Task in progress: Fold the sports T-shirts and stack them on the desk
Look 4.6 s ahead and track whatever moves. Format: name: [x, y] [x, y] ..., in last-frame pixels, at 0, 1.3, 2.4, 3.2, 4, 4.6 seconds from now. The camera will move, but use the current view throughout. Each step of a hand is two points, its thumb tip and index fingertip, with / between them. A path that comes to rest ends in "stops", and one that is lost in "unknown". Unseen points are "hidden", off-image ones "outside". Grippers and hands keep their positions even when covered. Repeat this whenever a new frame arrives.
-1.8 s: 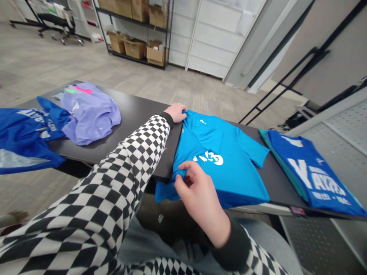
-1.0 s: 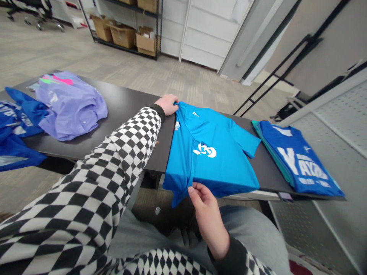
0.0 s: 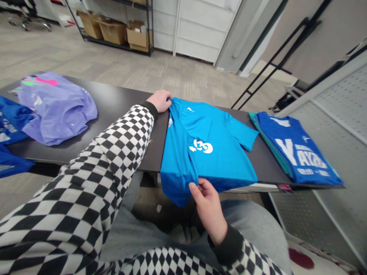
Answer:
left hand: [169, 102]/[172, 100] [202, 135]/[199, 135] [176, 125]/[177, 114] [166, 124]/[168, 121] [169, 96]/[167, 97] [170, 100]/[169, 100]
right hand: [191, 182]/[193, 187] [192, 181]/[188, 188] [194, 183]/[187, 188] [194, 183]/[186, 191] [181, 189]/[178, 190] [170, 194]/[174, 195]

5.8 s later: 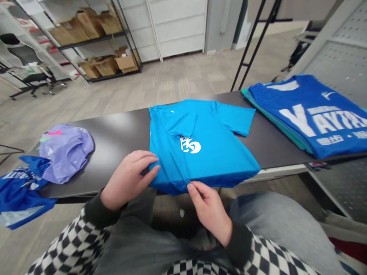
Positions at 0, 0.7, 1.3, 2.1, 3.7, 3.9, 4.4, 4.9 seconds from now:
turquoise sports T-shirt: [200, 145] [199, 145] [199, 147] [198, 146] [179, 163] [181, 161] [185, 153] [180, 150]
left hand: [159, 168]/[164, 163] [156, 185]/[155, 187] [148, 186]/[150, 189] [175, 183]/[179, 173] [150, 175]/[155, 165] [150, 175]/[155, 165] [152, 173]/[155, 166] [192, 194]/[196, 194]
right hand: [189, 184]/[186, 193] [186, 181]/[190, 191] [188, 180]/[194, 194] [208, 175]/[207, 188] [137, 124]/[144, 123] [138, 115]/[149, 118] [188, 115]/[188, 107] [186, 113]/[186, 105]

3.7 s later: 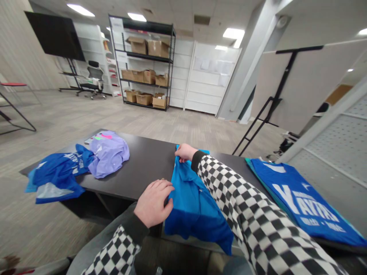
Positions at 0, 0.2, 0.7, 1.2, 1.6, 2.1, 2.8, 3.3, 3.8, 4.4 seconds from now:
turquoise sports T-shirt: [194, 197] [197, 196] [197, 191] [189, 187] stops
left hand: [170, 198]/[176, 191] [170, 198]/[176, 191] [171, 198]/[174, 192] [205, 227]/[208, 230] [228, 232]/[220, 232] [213, 230]/[211, 245] [205, 226]/[199, 241] [207, 229]/[201, 241] [196, 217]/[191, 232] [190, 236]/[188, 239]
right hand: [169, 154]/[175, 155] [174, 148]/[179, 153] [204, 161]/[204, 155] [204, 159]/[204, 152] [199, 165]/[197, 158] [199, 164]/[197, 157] [200, 164]/[198, 157] [200, 163]/[198, 157] [201, 164]/[199, 156] [203, 157]/[198, 152]

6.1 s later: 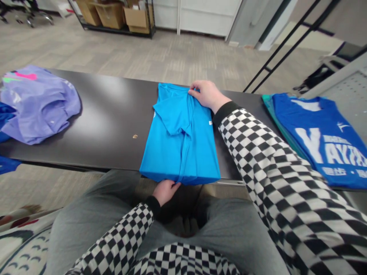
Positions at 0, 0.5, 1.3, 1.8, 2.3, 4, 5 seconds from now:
turquoise sports T-shirt: [181, 136] [181, 139] [183, 143] [181, 141] [182, 142] [183, 150] [181, 145]
right hand: [186, 90]/[190, 90] [190, 88]/[191, 92] [192, 96]/[192, 89] [206, 86]/[205, 82] [208, 95]/[210, 100] [228, 142]/[221, 132] [198, 185]/[199, 178]

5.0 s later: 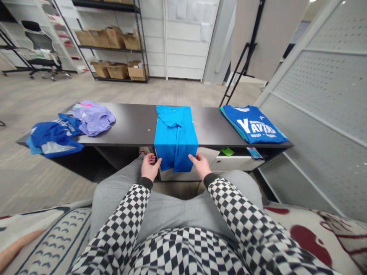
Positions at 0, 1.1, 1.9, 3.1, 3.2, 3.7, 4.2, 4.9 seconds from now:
turquoise sports T-shirt: [176, 137] [175, 138] [176, 139] [176, 151] [176, 150] [177, 150] [176, 130] [176, 132]
left hand: [161, 158]/[154, 156] [159, 146]/[157, 155] [169, 174]/[166, 170] [144, 187]/[162, 181] [145, 184]/[161, 178] [149, 182]/[158, 176] [155, 145]/[162, 139] [160, 111]/[157, 111]
right hand: [189, 155]/[190, 156] [194, 147]/[192, 152] [183, 172]/[184, 170] [205, 188]/[193, 182] [208, 184]/[195, 180] [207, 180]/[199, 178] [201, 138]/[196, 139] [188, 112]/[189, 112]

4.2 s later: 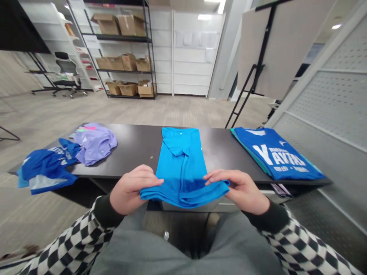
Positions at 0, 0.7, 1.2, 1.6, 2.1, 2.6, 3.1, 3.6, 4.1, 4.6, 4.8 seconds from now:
turquoise sports T-shirt: [182, 168] [182, 155] [182, 153] [181, 154] [182, 153] [181, 148] [181, 149] [183, 161] [188, 233] [189, 174] [192, 173]
left hand: [155, 191]/[165, 184] [165, 133]/[162, 133] [167, 130]/[165, 131] [166, 131]/[164, 132] [167, 130]/[165, 130] [180, 154]/[181, 141] [166, 174]/[170, 157] [156, 184]/[165, 181] [139, 229]/[153, 234] [168, 155]/[167, 158] [170, 148]/[167, 150]
right hand: [217, 187]/[209, 184] [195, 135]/[196, 134] [197, 131]/[197, 133] [195, 130]/[195, 131] [196, 131]/[197, 129] [186, 146]/[185, 136] [192, 169]/[188, 153] [210, 186]/[200, 184] [244, 235]/[231, 233] [208, 158]/[209, 160] [206, 149]/[208, 150]

